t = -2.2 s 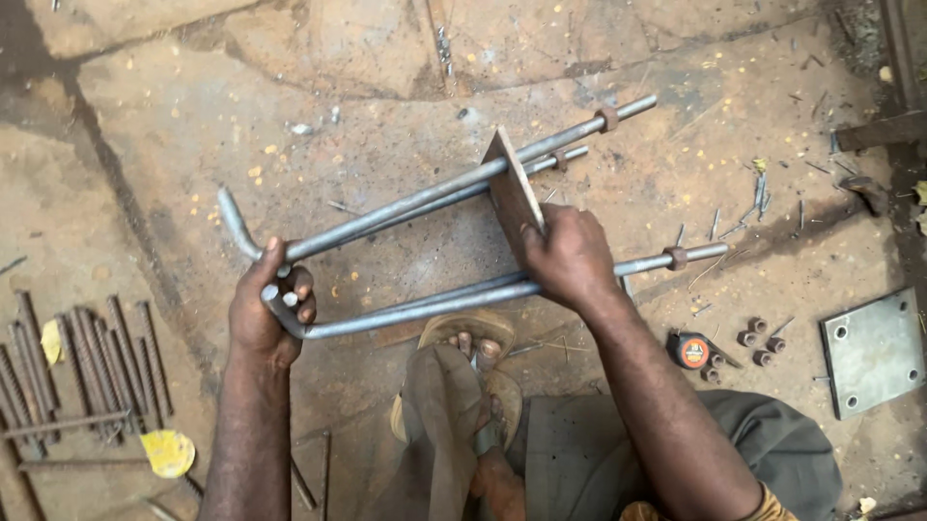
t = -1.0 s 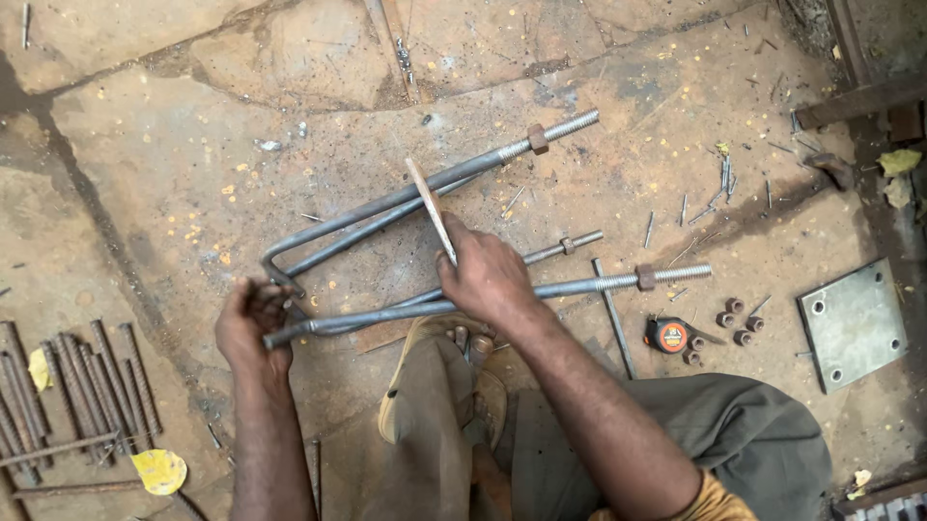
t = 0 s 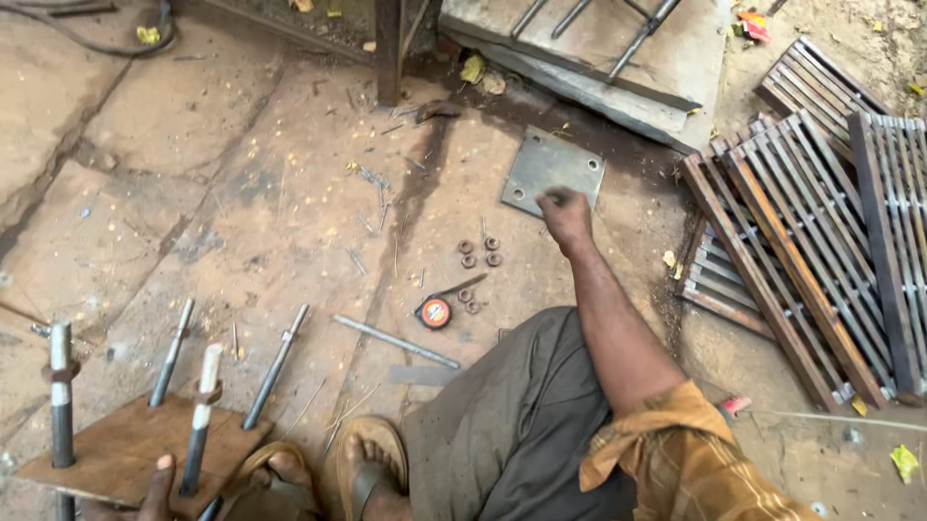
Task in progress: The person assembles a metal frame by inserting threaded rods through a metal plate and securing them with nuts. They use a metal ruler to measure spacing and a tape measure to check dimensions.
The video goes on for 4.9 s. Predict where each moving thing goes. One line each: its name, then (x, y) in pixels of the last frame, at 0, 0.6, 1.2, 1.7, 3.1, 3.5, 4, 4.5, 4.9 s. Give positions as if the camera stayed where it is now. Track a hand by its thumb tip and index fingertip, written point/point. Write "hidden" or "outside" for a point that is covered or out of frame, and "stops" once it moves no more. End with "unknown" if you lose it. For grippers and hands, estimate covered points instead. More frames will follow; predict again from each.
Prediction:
L-shaped threaded rods assembled in a brown template plate: (145, 452) (115, 443) (122, 458) outside outside outside (92, 497) (53, 512) (67, 504)
square steel plate with four holes: (553, 175) (548, 189) (565, 186) (599, 197) (292, 270) (269, 276) (271, 292) (263, 317) (260, 328)
left hand: (163, 461)/(115, 451) (143, 457)/(72, 474) (89, 489)/(102, 479) (165, 439)/(135, 402) (62, 418)/(101, 440) (210, 499)/(179, 479) (280, 482)/(255, 445) (251, 465)/(240, 431) (252, 467)/(249, 438)
right hand: (532, 199)/(535, 199) (499, 198)/(523, 182) (508, 197)/(523, 182) (559, 204)/(566, 192) (329, 204)/(311, 230) (299, 204)/(288, 231) (298, 216)/(298, 241) (283, 252)/(279, 273) (282, 260)/(282, 283)

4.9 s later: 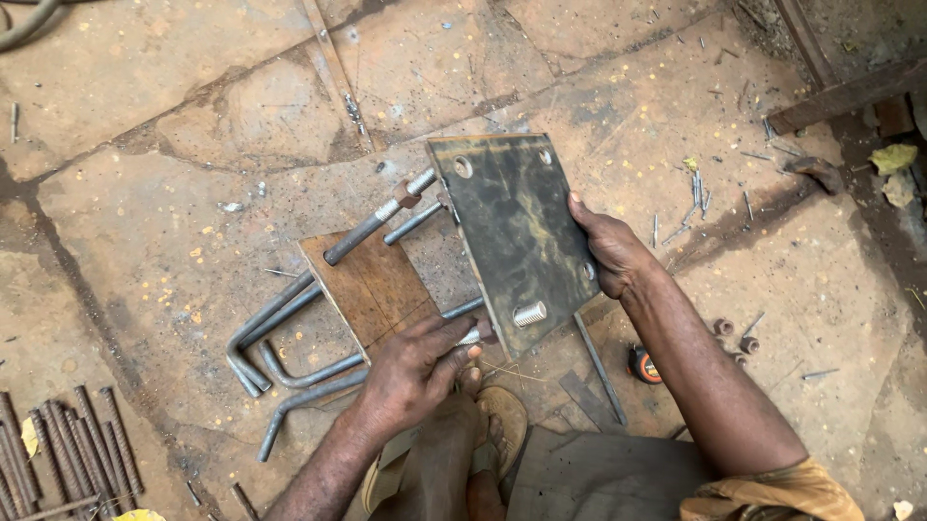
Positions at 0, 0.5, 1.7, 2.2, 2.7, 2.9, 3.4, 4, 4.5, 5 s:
L-shaped threaded rods assembled in a brown template plate: (372, 289) (373, 291) (387, 322) (379, 288) (369, 303) (368, 301) (377, 293) (377, 286) (386, 292) (368, 285)
square steel plate with four holes: (516, 239) (503, 242) (495, 248) (482, 256) (455, 271) (448, 270) (445, 262) (443, 254) (456, 266) (445, 257)
rusty hex nut: (737, 359) (737, 359) (737, 359) (737, 359) (737, 359) (737, 359) (737, 359) (737, 359) (616, 340) (527, 326)
left hand: (474, 356)/(477, 328) (474, 357)/(473, 336) (387, 253)/(385, 224) (450, 350)/(424, 298) (452, 373)/(458, 329) (448, 368)/(452, 328) (440, 365)/(442, 320) (438, 349)/(428, 331) (454, 349)/(445, 333) (448, 347)/(446, 317)
right hand: (572, 195)/(544, 210) (565, 193)/(534, 207) (543, 197)/(519, 225) (541, 208)/(517, 227) (492, 227)/(474, 261) (487, 230)/(477, 259) (477, 242)/(480, 239) (883, 302)/(890, 293) (736, 339)/(745, 329) (561, 331)/(549, 305)

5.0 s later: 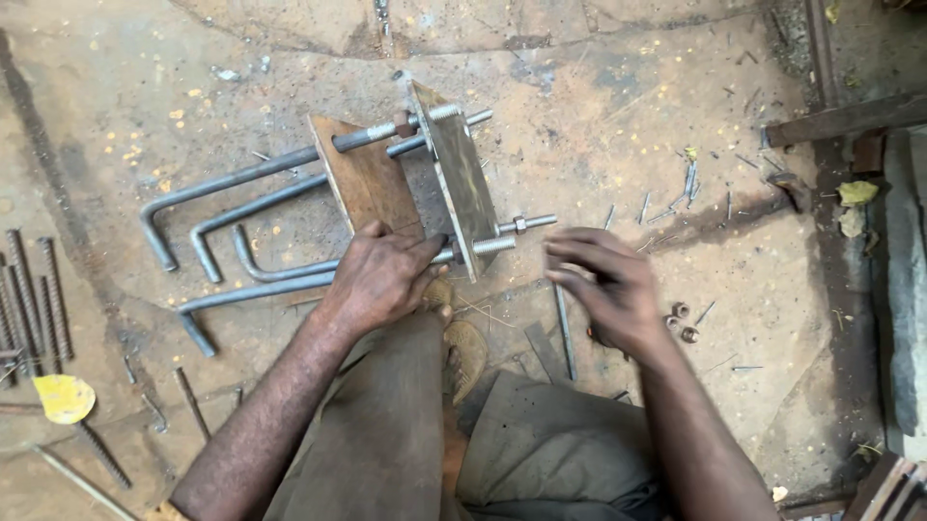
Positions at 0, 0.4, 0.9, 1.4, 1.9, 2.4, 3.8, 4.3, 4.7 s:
L-shaped threaded rods assembled in a brown template plate: (368, 185) (355, 182) (350, 180) (362, 176) (384, 170) (395, 173) (402, 186) (397, 171) (391, 183)
square steel plate with four holes: (456, 177) (446, 177) (450, 179) (460, 177) (460, 157) (472, 171) (483, 177) (477, 174) (472, 185)
rusty hex nut: (553, 260) (515, 240) (522, 240) (522, 236) (525, 238) (528, 240) (511, 247) (487, 244) (479, 254)
left hand: (438, 271)/(441, 240) (430, 265)/(428, 243) (436, 267)/(429, 248) (446, 267)/(438, 250) (445, 264)/(448, 239) (459, 264)/(458, 234) (460, 266)/(462, 246) (452, 264)/(456, 240) (451, 266)/(451, 240)
right hand: (560, 279)/(557, 250) (517, 258)/(510, 224) (519, 255)/(515, 225) (515, 235)/(516, 226) (515, 231)/(530, 243) (528, 236)/(528, 235) (599, 236)/(556, 219) (602, 251)/(539, 231) (605, 247)/(537, 233)

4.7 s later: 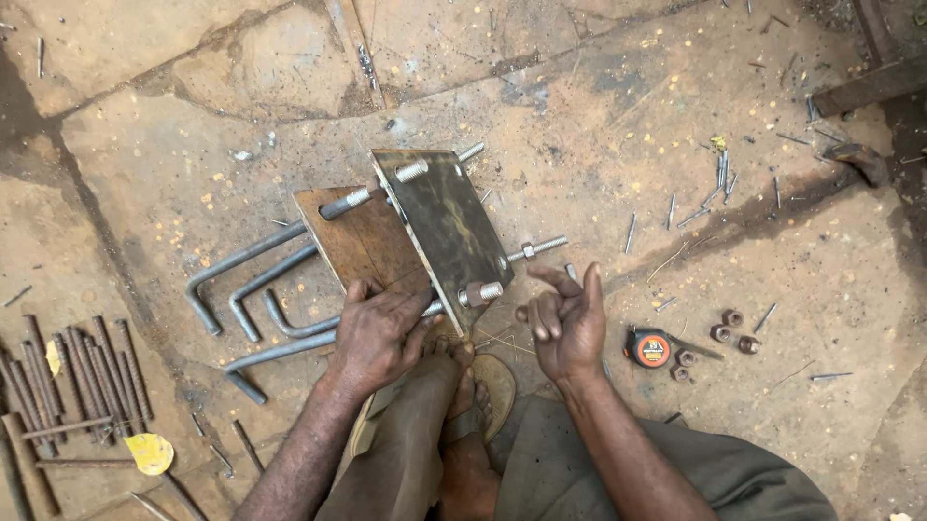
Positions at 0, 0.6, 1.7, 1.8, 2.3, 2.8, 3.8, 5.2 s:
L-shaped threaded rods assembled in a brown template plate: (362, 246) (359, 244) (355, 243) (358, 244) (355, 245) (351, 245) (359, 251) (354, 304)
square steel plate with four holes: (442, 234) (439, 231) (434, 227) (436, 229) (440, 230) (437, 226) (429, 230) (427, 267)
rusty hex nut: (474, 294) (471, 294) (465, 293) (465, 296) (470, 298) (467, 293) hidden (447, 331)
rusty hex nut: (720, 333) (720, 333) (720, 333) (720, 333) (720, 333) (720, 333) (785, 198) hidden
left hand: (432, 316)/(429, 290) (431, 317)/(427, 290) (425, 322)/(432, 290) (428, 323)/(432, 293) (424, 322)/(436, 292) (432, 319)/(436, 288) (376, 292)/(369, 251) (359, 221)/(366, 205)
right hand: (602, 274)/(532, 265) (592, 272)/(540, 247) (484, 306)/(474, 294) (479, 303)/(474, 293) (514, 307)/(518, 247) (460, 293)/(472, 295) (750, 214)/(770, 193) (409, 238)/(406, 210)

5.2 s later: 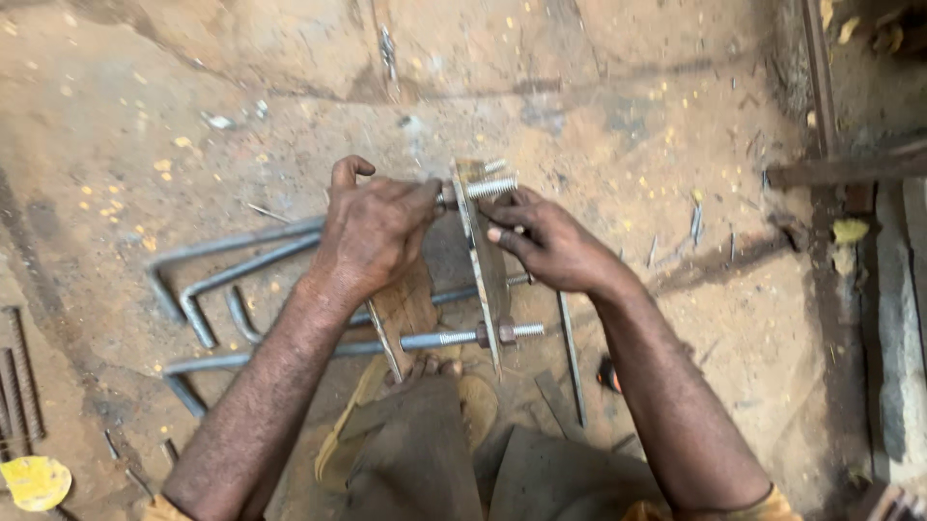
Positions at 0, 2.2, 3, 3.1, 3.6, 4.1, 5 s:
L-shaped threaded rods assembled in a brown template plate: (403, 297) hidden (429, 281) (425, 283) stops
square steel plate with four holes: (484, 268) hidden (504, 253) stops
rusty hex nut: (505, 333) hidden (526, 330) stops
rusty hex nut: hidden hidden (539, 164) (544, 171) (528, 179) (524, 182) (519, 178)
right hand: (483, 237)/(473, 208) (487, 199)/(484, 152) (567, 178)/(563, 152) (567, 182)/(563, 157) (552, 196)/(549, 162) (542, 169)/(543, 187) (641, 182)/(582, 154)

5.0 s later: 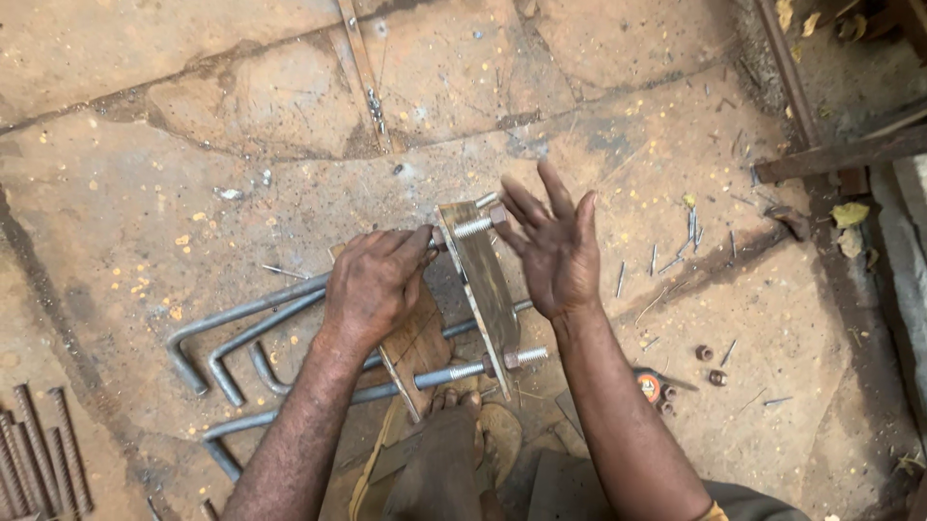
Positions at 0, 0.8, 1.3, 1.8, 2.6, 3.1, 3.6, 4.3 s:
square steel plate with four holes: (481, 292) (476, 299) (475, 293) (475, 298) (469, 294) (464, 294) (466, 303) (458, 299)
rusty hex nut: (510, 359) (505, 363) (504, 361) (505, 364) (496, 362) (493, 360) (495, 368) (491, 368)
rusty hex nut: (497, 216) (487, 226) (489, 225) (491, 228) (477, 227) (469, 227) (461, 237) (439, 244)
right hand: (593, 206)/(539, 189) (485, 235)/(483, 213) (492, 207)/(497, 235) (547, 189)/(502, 212) (475, 223)/(479, 233) (561, 225)/(512, 215) (557, 231)/(505, 214) (539, 249)/(484, 232)

